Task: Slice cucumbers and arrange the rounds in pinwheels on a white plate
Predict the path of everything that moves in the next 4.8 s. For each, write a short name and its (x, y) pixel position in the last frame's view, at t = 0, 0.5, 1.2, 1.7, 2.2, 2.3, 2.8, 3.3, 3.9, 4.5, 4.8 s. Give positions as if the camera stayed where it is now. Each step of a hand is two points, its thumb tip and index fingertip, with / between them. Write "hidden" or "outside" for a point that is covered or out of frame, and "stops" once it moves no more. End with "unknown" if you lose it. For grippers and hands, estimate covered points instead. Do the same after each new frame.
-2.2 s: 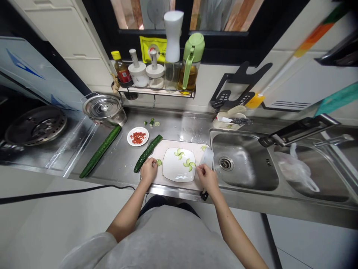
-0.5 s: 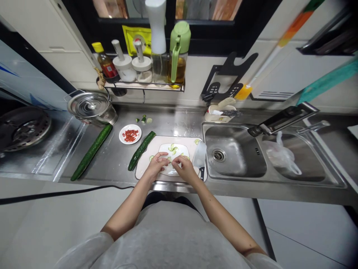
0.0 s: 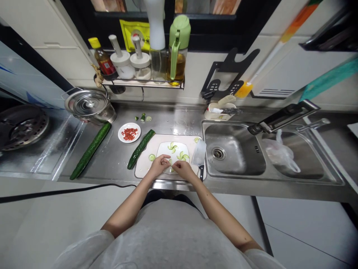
thin cucumber slice: hidden hidden hidden hidden hidden hidden (152, 157) (151, 158) (166, 161) (168, 163) (169, 163)
left hand: (171, 164)/(170, 158) (168, 166)/(172, 162) (169, 165)/(171, 162) (169, 165)/(171, 162) (162, 161)/(164, 158) (156, 158)/(156, 155) (151, 158)/(150, 156) (153, 157)/(151, 157) (165, 157)/(165, 158) (169, 161)/(168, 156) (171, 163)/(169, 155)
right hand: (174, 165)/(174, 170) (174, 167)/(174, 167) (173, 169)/(174, 171) (173, 170)/(173, 170) (176, 168)/(175, 165) (179, 166)/(178, 164) (179, 166)/(177, 164) (178, 164)/(176, 161) (170, 159)/(170, 161) (171, 162)/(170, 163) (172, 162)/(172, 164)

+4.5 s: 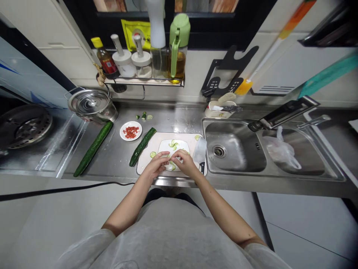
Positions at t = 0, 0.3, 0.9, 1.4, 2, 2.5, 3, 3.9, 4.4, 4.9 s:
left hand: (171, 157)/(169, 152) (173, 159)/(170, 152) (169, 162)/(169, 160) (168, 163)/(169, 163) (167, 163)/(168, 161) (172, 163)/(170, 163) (171, 163)/(169, 163) (172, 162)/(169, 163) (166, 160)/(166, 159) (153, 161)/(153, 159)
right hand: (172, 158)/(172, 159) (173, 158)/(174, 160) (176, 160)/(175, 161) (176, 161)/(174, 162) (175, 160)/(175, 161) (179, 160)/(179, 161) (176, 162)/(177, 162) (175, 162)/(176, 163) (182, 159)/(182, 161) (194, 158)/(193, 161)

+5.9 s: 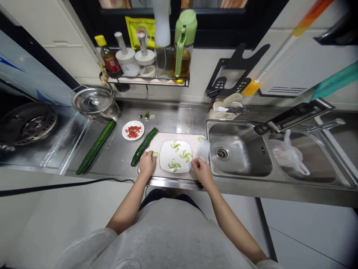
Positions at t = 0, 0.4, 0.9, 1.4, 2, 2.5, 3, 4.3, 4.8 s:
thin cucumber slice: (155, 155) (156, 155) (157, 156) (168, 158) (168, 157) (166, 156) (166, 153) stops
left hand: (155, 156)/(153, 152) (155, 157)/(154, 155) (158, 155)/(157, 154) (168, 157)/(165, 152) (168, 156)/(166, 150) (165, 154)/(165, 148) (163, 152)/(166, 148) (164, 152)/(166, 149) (152, 152)/(153, 150)
right hand: (193, 161)/(193, 164) (191, 162)/(191, 164) (187, 160)/(187, 162) (171, 157)/(170, 159) (171, 158)/(170, 159) (169, 156)/(168, 159) (169, 153)/(168, 155) (168, 156)/(168, 155) (190, 150)/(188, 150)

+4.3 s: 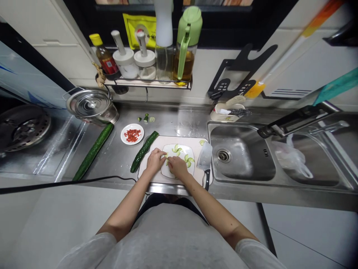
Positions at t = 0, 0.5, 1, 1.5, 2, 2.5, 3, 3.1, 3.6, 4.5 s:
thin cucumber slice: hidden (156, 160) (155, 160) (155, 161) (167, 164) (169, 167) (169, 165) (169, 164) (167, 160) (166, 159)
left hand: (165, 157)/(167, 154) (152, 158)/(153, 155) (154, 162)/(152, 158) (156, 161)/(154, 159) (170, 167)/(167, 160) (167, 164)/(169, 167) (170, 167)/(167, 159) (170, 167)/(166, 158) (166, 160)/(163, 153) (164, 159)/(165, 156)
right hand: (169, 162)/(169, 160) (192, 156)/(190, 155) (196, 163)/(193, 163) (192, 165)/(190, 164) (170, 164)/(169, 166) (173, 166)/(172, 167) (173, 166)/(172, 167) (172, 166)/(171, 167) (169, 159)/(169, 160) (168, 156)/(169, 155)

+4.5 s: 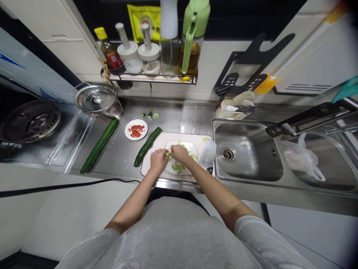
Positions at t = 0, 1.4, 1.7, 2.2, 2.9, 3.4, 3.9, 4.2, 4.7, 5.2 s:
small red chili piece: hidden hidden hidden hidden hidden hidden hidden (135, 133) (137, 134) (168, 141)
left hand: (167, 155)/(168, 152) (161, 152)/(163, 150) (168, 162)/(170, 158) (153, 145)/(153, 142) (139, 133)/(140, 133) (140, 133)/(139, 134) (136, 132)/(136, 132) (137, 135)/(136, 134) (141, 130)/(141, 130) (168, 141)/(166, 137)
right hand: (171, 153)/(172, 152) (195, 152)/(195, 153) (202, 162)/(201, 164) (204, 163)/(203, 166) (206, 164)/(206, 166) (203, 163)/(203, 166) (203, 164)/(203, 167) (202, 165)/(202, 167) (200, 162)/(199, 165) (179, 146)/(178, 145)

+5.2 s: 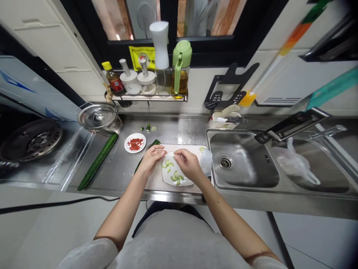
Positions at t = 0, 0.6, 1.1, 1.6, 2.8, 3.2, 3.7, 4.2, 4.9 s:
small red chili piece: (165, 152) (171, 158) (186, 154) (179, 157) stops
left hand: (165, 152)/(163, 148) (172, 157)/(169, 152) (165, 153)/(165, 150) (166, 154)/(167, 152) (175, 156)/(176, 156) stops
right hand: (176, 156)/(174, 155) (174, 158)/(172, 160) (187, 154)/(186, 155) (180, 157)/(179, 159) stops

